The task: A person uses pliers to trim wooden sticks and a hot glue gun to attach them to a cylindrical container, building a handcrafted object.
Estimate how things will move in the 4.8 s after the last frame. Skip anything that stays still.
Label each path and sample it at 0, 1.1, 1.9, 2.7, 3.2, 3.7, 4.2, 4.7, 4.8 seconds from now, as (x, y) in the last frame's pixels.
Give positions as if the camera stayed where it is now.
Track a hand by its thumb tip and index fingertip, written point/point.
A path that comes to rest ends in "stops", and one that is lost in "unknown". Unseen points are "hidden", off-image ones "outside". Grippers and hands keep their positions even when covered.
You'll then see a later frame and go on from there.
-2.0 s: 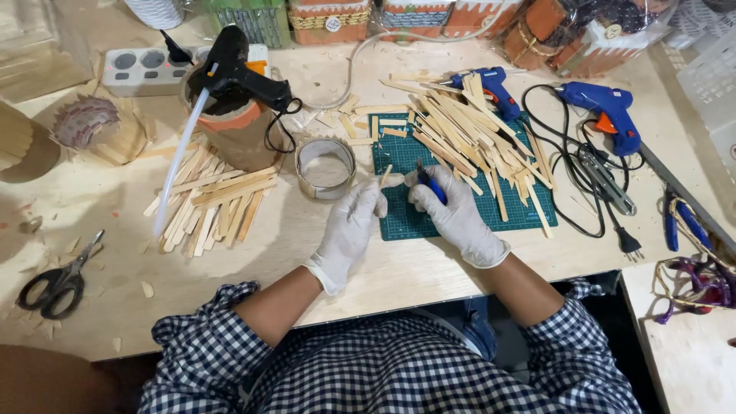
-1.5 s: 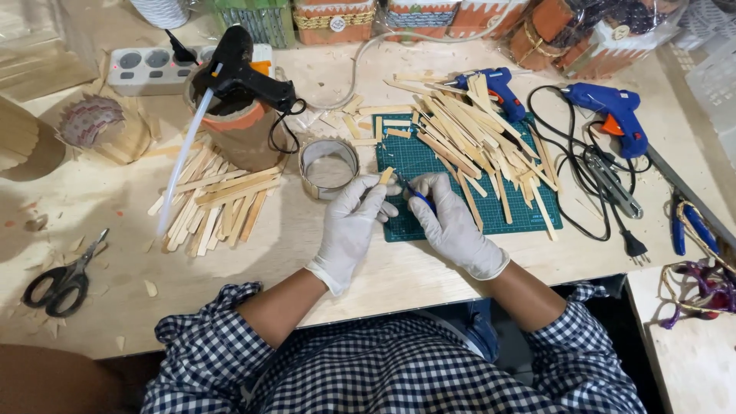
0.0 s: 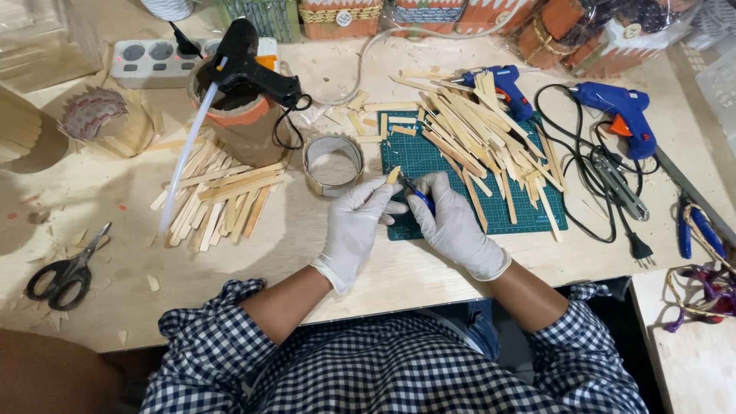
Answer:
right hand: (413, 197)/(423, 195) (408, 197)/(416, 194) (413, 198)/(412, 195) (411, 196)/(425, 191) (412, 194)/(424, 193) (413, 196)/(425, 193) (412, 194)/(424, 191) (415, 198)/(423, 192) (412, 195)/(417, 181)

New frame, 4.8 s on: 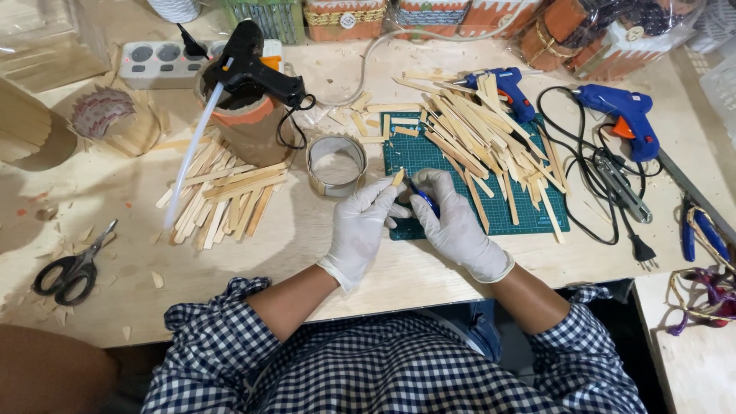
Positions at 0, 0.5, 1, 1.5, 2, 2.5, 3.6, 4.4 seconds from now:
blue-handled cutting pliers: (421, 195) (422, 196) (424, 197) (446, 185) (488, 168) (463, 173) (426, 193) (425, 197)
flat wooden craft stick: (390, 192) (391, 193) (396, 196) (405, 199) (419, 172) (386, 180) (392, 202) (393, 206)
left hand: (394, 191)/(400, 181) (396, 192)/(400, 181) (402, 194)/(403, 181) (409, 200)/(412, 193) (409, 199)/(412, 169) (386, 173)/(390, 162) (402, 187)/(400, 171) (404, 195)/(400, 179)
right hand: (413, 194)/(418, 181) (414, 195)/(409, 189) (417, 195)/(416, 197) (415, 188)/(418, 183) (459, 164)/(460, 167) (442, 176)/(433, 170) (426, 197)/(427, 191) (421, 200)/(426, 196)

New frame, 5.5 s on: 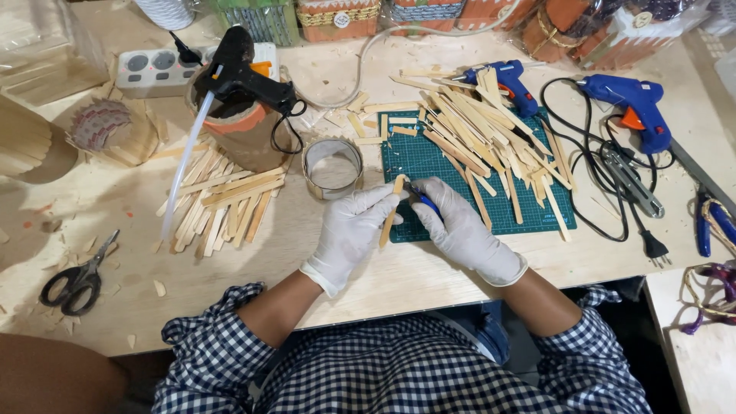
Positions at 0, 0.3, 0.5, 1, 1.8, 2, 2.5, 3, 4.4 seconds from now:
blue-handled cutting pliers: (423, 199) (423, 198) (423, 199) (425, 200) (420, 197) (422, 197) (423, 198) (435, 189) (417, 206)
right hand: (415, 203)/(410, 189) (419, 199)/(406, 191) (418, 201)/(409, 190) (421, 203)/(417, 201) (416, 200)/(407, 189) (415, 200)/(408, 190) (419, 201)/(412, 198) (424, 190)/(415, 191) (408, 208)/(415, 203)

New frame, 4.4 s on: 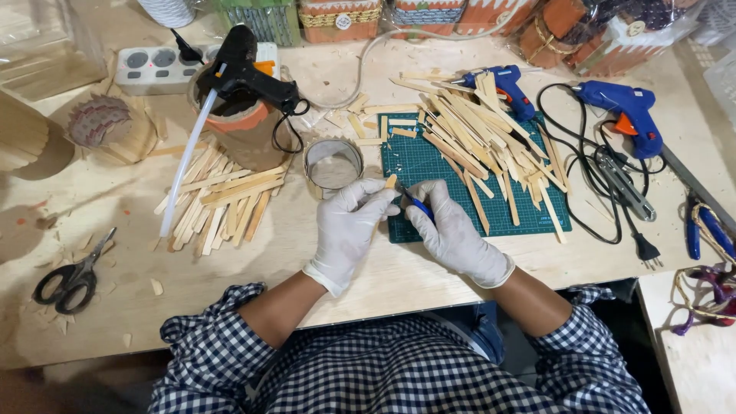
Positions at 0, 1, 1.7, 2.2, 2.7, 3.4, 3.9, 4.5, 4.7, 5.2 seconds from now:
blue-handled cutting pliers: (417, 205) (415, 203) (417, 202) (420, 204) (420, 205) (419, 202) (442, 188) (477, 168) (476, 170) (491, 171)
flat wooden craft stick: (383, 205) (384, 211) (387, 213) (385, 212) (385, 211) (389, 209) (391, 217) (408, 183) (409, 176) (421, 188)
left hand: (393, 195)/(392, 185) (395, 195)/(393, 188) (397, 194)/(395, 190) (396, 195)/(393, 189) (398, 197)/(395, 191) (401, 200)/(400, 194) (411, 203)/(410, 196) (394, 198)/(412, 176) (400, 202)/(403, 178) (395, 200)/(396, 188)
right hand: (409, 206)/(415, 201) (408, 206)/(404, 198) (407, 201)/(403, 200) (408, 204)/(417, 197) (408, 205)/(419, 198) (412, 203)/(410, 204) (415, 189)/(413, 186) (447, 171)/(449, 175) (443, 174)/(448, 178) (456, 169)/(463, 172)

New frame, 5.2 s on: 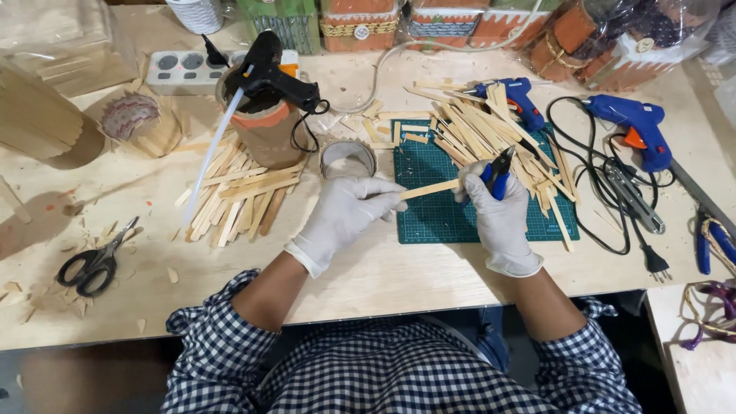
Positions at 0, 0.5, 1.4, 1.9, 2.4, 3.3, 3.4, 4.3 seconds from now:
blue-handled cutting pliers: (496, 176) (439, 184) (421, 182) (422, 183) (431, 181) (414, 190) stops
flat wooden craft stick: (428, 190) (394, 135) (404, 146) (405, 150) (408, 150) (394, 163) stops
left hand: (402, 200)/(404, 189) (369, 159)/(373, 143) (376, 166)/(373, 157) (383, 168)/(382, 159) (362, 148)/(379, 147) (396, 179)/(390, 170) stops
right hand: (462, 173)/(469, 176) (440, 185)/(443, 184) (407, 183)/(417, 188) (406, 185)/(405, 166) (412, 183)/(417, 168) (402, 193)/(403, 181) stops

